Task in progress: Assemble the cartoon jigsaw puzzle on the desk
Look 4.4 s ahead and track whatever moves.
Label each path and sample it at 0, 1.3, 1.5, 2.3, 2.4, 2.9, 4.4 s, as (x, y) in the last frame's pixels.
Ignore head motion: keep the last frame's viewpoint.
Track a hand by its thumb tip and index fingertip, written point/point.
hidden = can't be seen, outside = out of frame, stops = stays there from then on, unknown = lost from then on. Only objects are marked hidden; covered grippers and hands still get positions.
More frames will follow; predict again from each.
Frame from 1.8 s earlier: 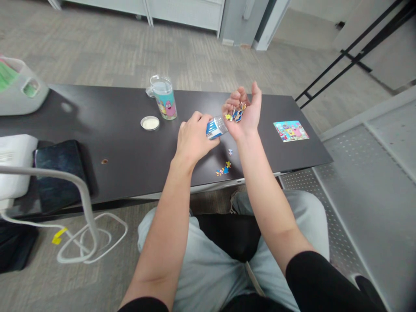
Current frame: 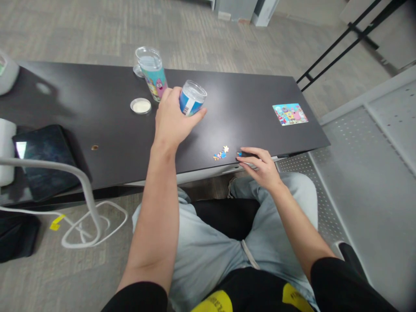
clear tube with blue label: (190, 101) (191, 101) (191, 101) (192, 101) (192, 101) (207, 113) (211, 112)
left hand: (204, 110)/(189, 103) (208, 111)/(192, 100) (209, 110)/(192, 100) (210, 110)/(190, 102) (211, 112)/(190, 104) (214, 127)/(208, 112) (222, 126)/(216, 107)
right hand: (241, 166)/(232, 160) (235, 164)/(232, 158) (229, 157)/(220, 153) (229, 167)/(226, 163) (232, 161)/(231, 155) (222, 95)/(225, 94) (234, 99)/(222, 83)

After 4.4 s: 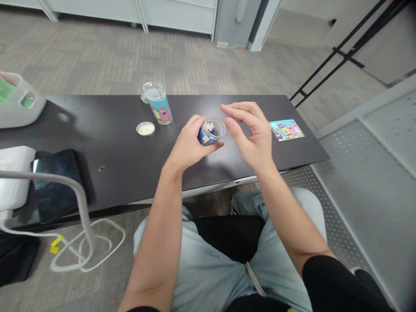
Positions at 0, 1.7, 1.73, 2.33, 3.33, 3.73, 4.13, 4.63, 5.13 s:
clear tube with blue label: (210, 133) (122, 131) stops
SpongeBob cartoon jigsaw puzzle: (287, 130) (241, 132) (239, 132) (227, 131) (227, 124) (230, 125) (235, 124) (245, 118) (256, 114)
left hand: (221, 145)/(215, 128) (176, 132)/(139, 106) (176, 132)/(139, 106) (217, 151)/(208, 126) (219, 140)/(211, 118) (218, 141)/(209, 124) (228, 127)/(213, 114) (209, 91)/(207, 107) (212, 91)/(214, 102)
right hand: (229, 125)/(218, 112) (234, 140)/(246, 122) (232, 140)/(243, 123) (220, 141)/(218, 118) (228, 143)/(226, 120) (227, 143)/(237, 121) (234, 143)/(237, 118) (265, 96)/(248, 104) (280, 89)/(260, 102)

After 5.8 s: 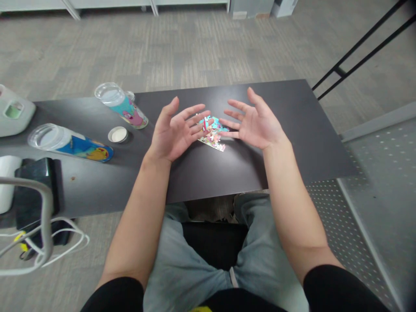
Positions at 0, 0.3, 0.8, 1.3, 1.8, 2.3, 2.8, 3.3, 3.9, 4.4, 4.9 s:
left hand: (185, 93)/(205, 110) (214, 143)/(201, 120) (213, 150)/(200, 126) (217, 147)/(207, 122) (214, 144)/(211, 126) (211, 145)/(207, 125) (205, 140)/(206, 130) (208, 140)/(206, 128) (202, 139)/(208, 131) (201, 155)/(187, 134) (199, 143)/(200, 136)
right hand: (240, 87)/(221, 105) (213, 138)/(222, 112) (214, 153)/(216, 123) (217, 149)/(211, 124) (212, 144)/(210, 121) (216, 140)/(214, 132) (218, 133)/(213, 120) (213, 138)/(211, 131) (216, 124)/(209, 118) (225, 150)/(226, 134) (217, 138)/(212, 134)

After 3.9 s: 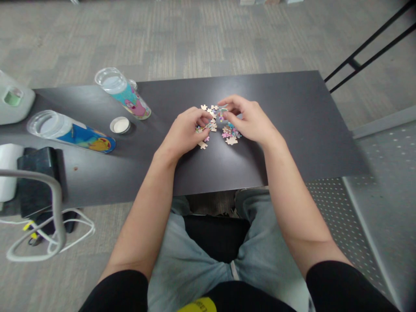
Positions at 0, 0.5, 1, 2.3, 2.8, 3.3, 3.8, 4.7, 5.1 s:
SpongeBob cartoon jigsaw puzzle: (218, 126) (214, 128) (209, 125) (210, 126) (210, 129) (209, 128) (209, 128) (209, 128) (212, 125)
left hand: (207, 132)/(212, 123) (204, 149)/(191, 126) (203, 135)/(205, 129) (200, 119)/(200, 114) (215, 118)/(208, 115) (209, 117)/(203, 110) (208, 112)/(198, 109) (207, 115)/(197, 112) (205, 140)/(194, 122)
right hand: (221, 116)/(214, 109) (230, 143)/(231, 127) (222, 131)/(216, 127) (215, 121)/(214, 113) (205, 126)/(210, 123) (199, 125)/(211, 118) (200, 118)/(209, 114) (210, 120)/(210, 113) (228, 139)/(232, 119)

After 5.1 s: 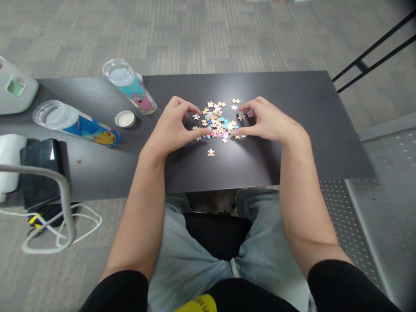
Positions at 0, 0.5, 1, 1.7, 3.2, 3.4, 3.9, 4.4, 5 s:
left hand: (210, 137)/(200, 118) (209, 137)/(209, 130) (206, 124)/(210, 125) (218, 132)/(221, 122) (212, 133)/(214, 128) (209, 128)/(213, 126) (208, 129)/(212, 126) (208, 135)/(207, 130) (201, 151)/(192, 127)
right hand: (233, 136)/(238, 117) (229, 135)/(231, 128) (230, 136)/(232, 129) (229, 143)/(231, 130) (221, 134)/(225, 130) (221, 135)/(226, 129) (223, 125)/(218, 119) (218, 134)/(215, 128) (217, 137)/(228, 98)

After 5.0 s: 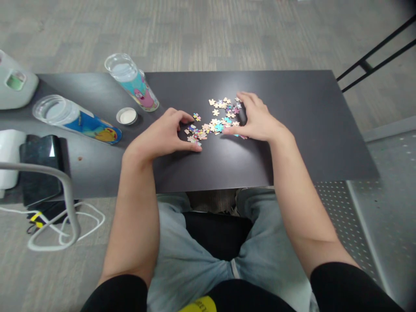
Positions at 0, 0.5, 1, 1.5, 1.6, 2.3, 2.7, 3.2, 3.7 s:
left hand: (203, 150)/(194, 125) (206, 140)/(202, 129) (208, 130)/(202, 121) (202, 136)/(195, 133) (202, 134)/(197, 132) (222, 134)/(222, 121) (216, 127)/(218, 122) (217, 151)/(204, 108) (221, 107)/(213, 93)
right hand: (220, 136)/(231, 96) (217, 128)/(211, 121) (224, 110)/(221, 106) (235, 135)/(236, 112) (241, 143)/(244, 121) (226, 134)/(220, 120) (224, 121)/(223, 122) (232, 139)/(232, 119) (221, 142)/(219, 107)

